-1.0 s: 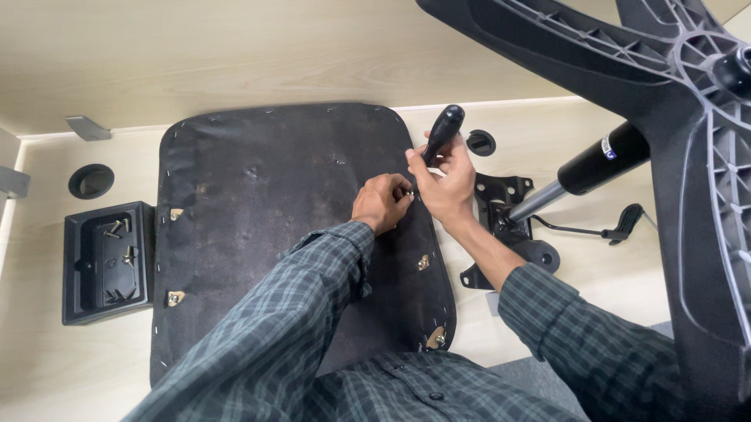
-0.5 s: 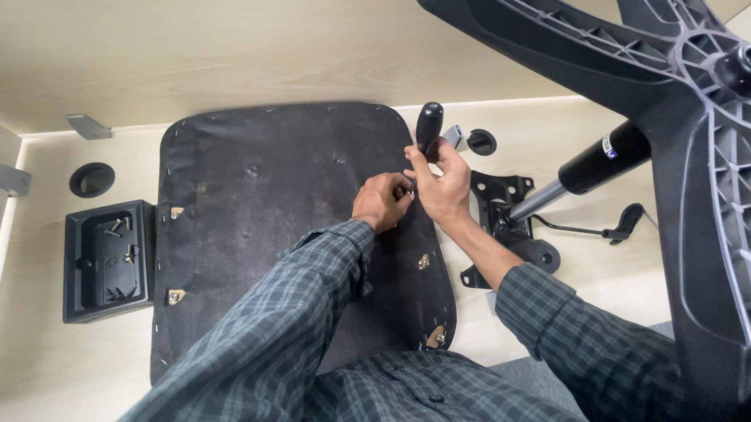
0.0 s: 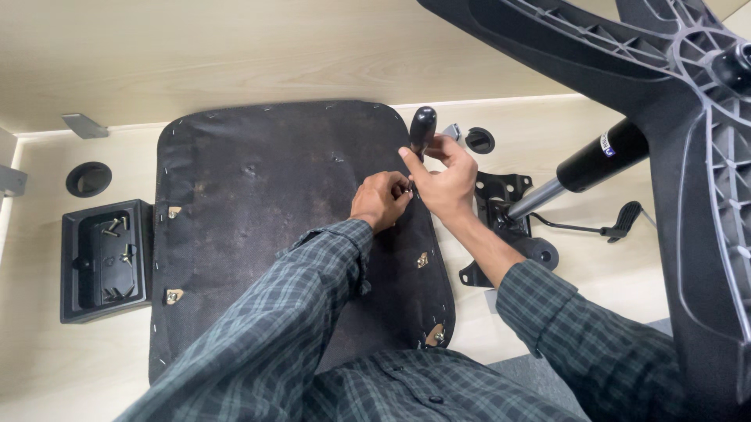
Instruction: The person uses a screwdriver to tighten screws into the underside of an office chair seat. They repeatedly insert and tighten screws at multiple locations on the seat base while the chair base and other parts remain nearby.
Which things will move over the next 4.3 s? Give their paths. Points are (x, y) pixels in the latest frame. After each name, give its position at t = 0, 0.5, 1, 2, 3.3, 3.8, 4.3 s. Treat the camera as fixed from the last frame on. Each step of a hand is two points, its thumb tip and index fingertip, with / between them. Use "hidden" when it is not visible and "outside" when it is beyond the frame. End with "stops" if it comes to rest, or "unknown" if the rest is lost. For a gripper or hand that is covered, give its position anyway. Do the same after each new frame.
black-handled screwdriver: (419, 140) (420, 141) (429, 145) (435, 179) (426, 182) stops
right hand: (405, 151)/(418, 146) (401, 152)/(423, 148) (405, 153)/(427, 148) (419, 190)/(417, 185) (418, 194)/(416, 189) stops

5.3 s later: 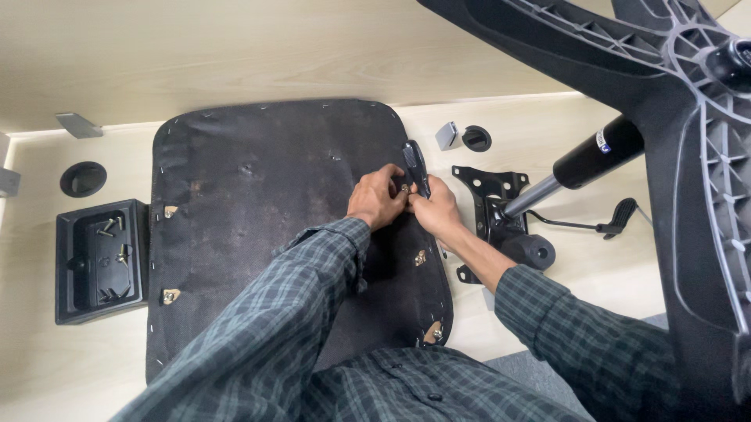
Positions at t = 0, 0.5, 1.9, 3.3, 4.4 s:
black-handled screwdriver: (421, 183) (450, 150) (441, 151) (429, 139) (439, 143)
right hand: (414, 198)/(414, 193) (434, 156)/(437, 161) (424, 156)/(430, 146) (413, 147)/(424, 141) (423, 150)/(426, 130)

